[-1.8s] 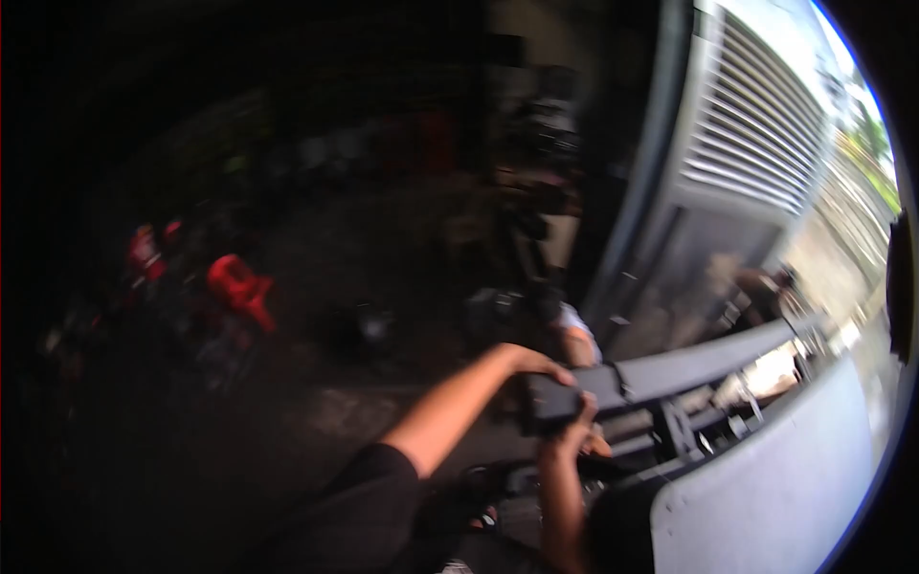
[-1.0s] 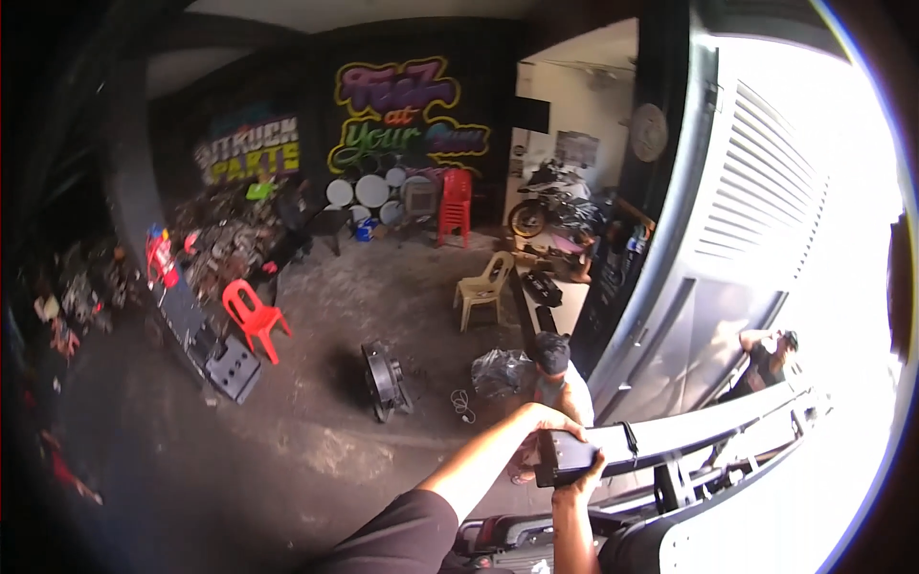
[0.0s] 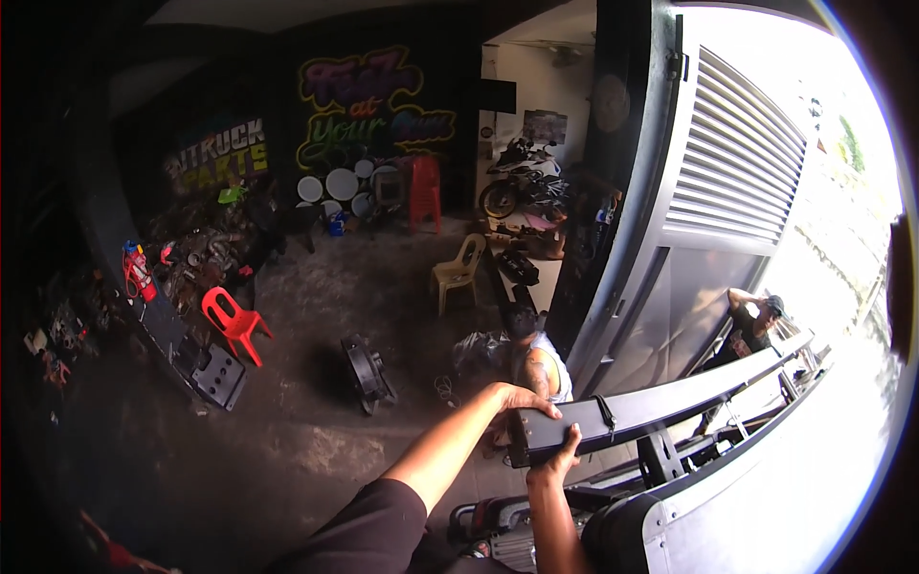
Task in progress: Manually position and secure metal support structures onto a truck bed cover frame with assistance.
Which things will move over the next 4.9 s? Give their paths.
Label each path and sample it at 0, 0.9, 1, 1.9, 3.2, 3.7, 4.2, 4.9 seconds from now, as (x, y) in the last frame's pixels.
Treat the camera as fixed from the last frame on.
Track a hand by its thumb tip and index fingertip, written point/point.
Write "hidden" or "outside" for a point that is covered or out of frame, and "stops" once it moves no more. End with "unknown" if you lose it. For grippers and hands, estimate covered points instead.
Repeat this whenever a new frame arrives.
left hand: (563, 415)/(536, 432) (562, 415)/(536, 433) (562, 415)/(537, 436) (523, 402)/(508, 414) (528, 384)/(520, 406) (521, 398)/(519, 412) (523, 412)/(518, 426) (502, 406)/(496, 420)
right hand: (576, 426)/(570, 439) (577, 426)/(563, 429) (575, 427)/(562, 429) (535, 414)/(549, 451) (538, 414)/(548, 450) (523, 418)/(541, 451) (526, 420)/(537, 454) (510, 421)/(531, 455)

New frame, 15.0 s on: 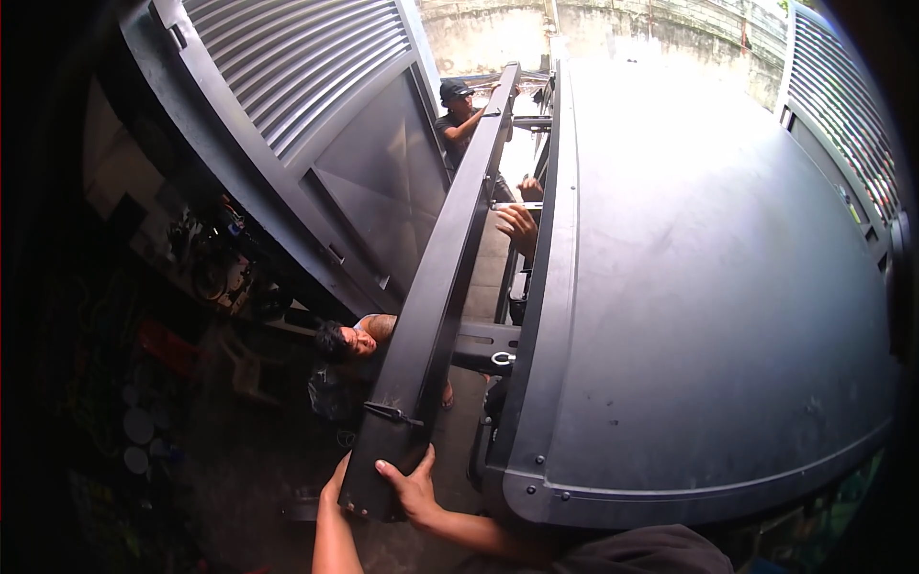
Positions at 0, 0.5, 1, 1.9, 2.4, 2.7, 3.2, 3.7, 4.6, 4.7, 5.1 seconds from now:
right hand: (376, 464)/(428, 445) (376, 465)/(427, 445) (376, 467)/(428, 446) (374, 466)/(428, 447) (376, 466)/(425, 447) (377, 467)/(426, 446) (378, 466)/(427, 446) (380, 463)/(428, 443) (387, 449)/(430, 430) stops

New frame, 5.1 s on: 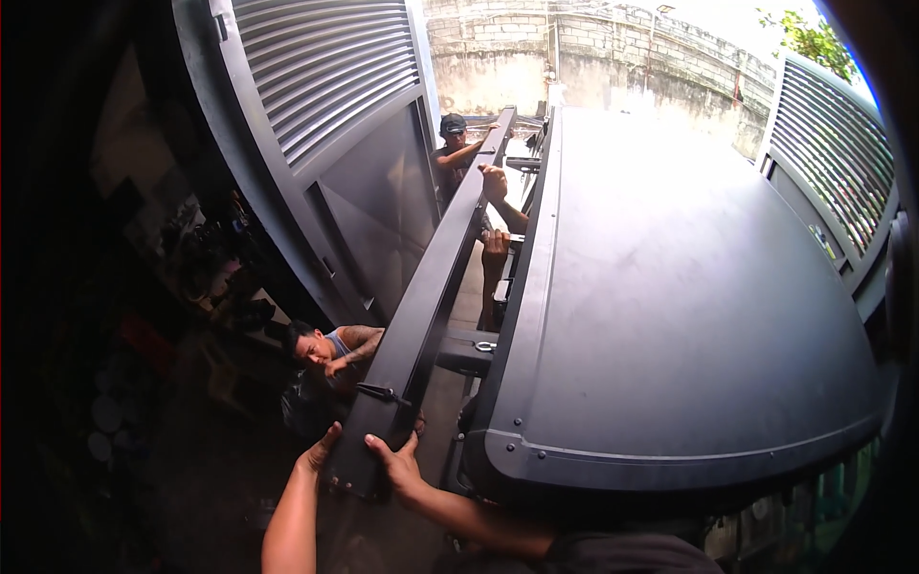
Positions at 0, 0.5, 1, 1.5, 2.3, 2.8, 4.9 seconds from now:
long black metal beam: (427, 294) (431, 294) (431, 293) (430, 293) (432, 293) (409, 317) (417, 301)
left hand: (340, 423)/(361, 432) (343, 426)/(364, 435) (340, 429)/(361, 438) (341, 432)/(358, 443) (347, 425)/(371, 430) (333, 416)/(351, 423) (349, 440)/(370, 439)
right hand: (367, 439)/(411, 431) (369, 441)/(413, 432) (365, 444)/(411, 437) (366, 446)/(413, 438) outside outside outside

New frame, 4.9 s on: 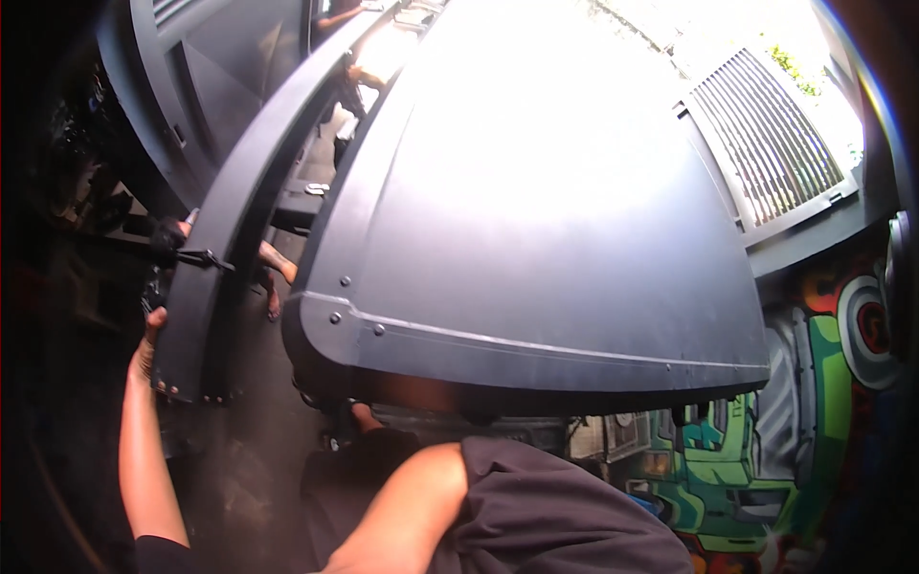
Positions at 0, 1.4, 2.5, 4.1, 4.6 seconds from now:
long black metal beam: (258, 155) (291, 123) (274, 140) stops
left hand: (186, 333)/(211, 328) (181, 309)/(210, 313) (171, 327)/(202, 333) (168, 327)/(198, 344) (170, 325)/(202, 345)

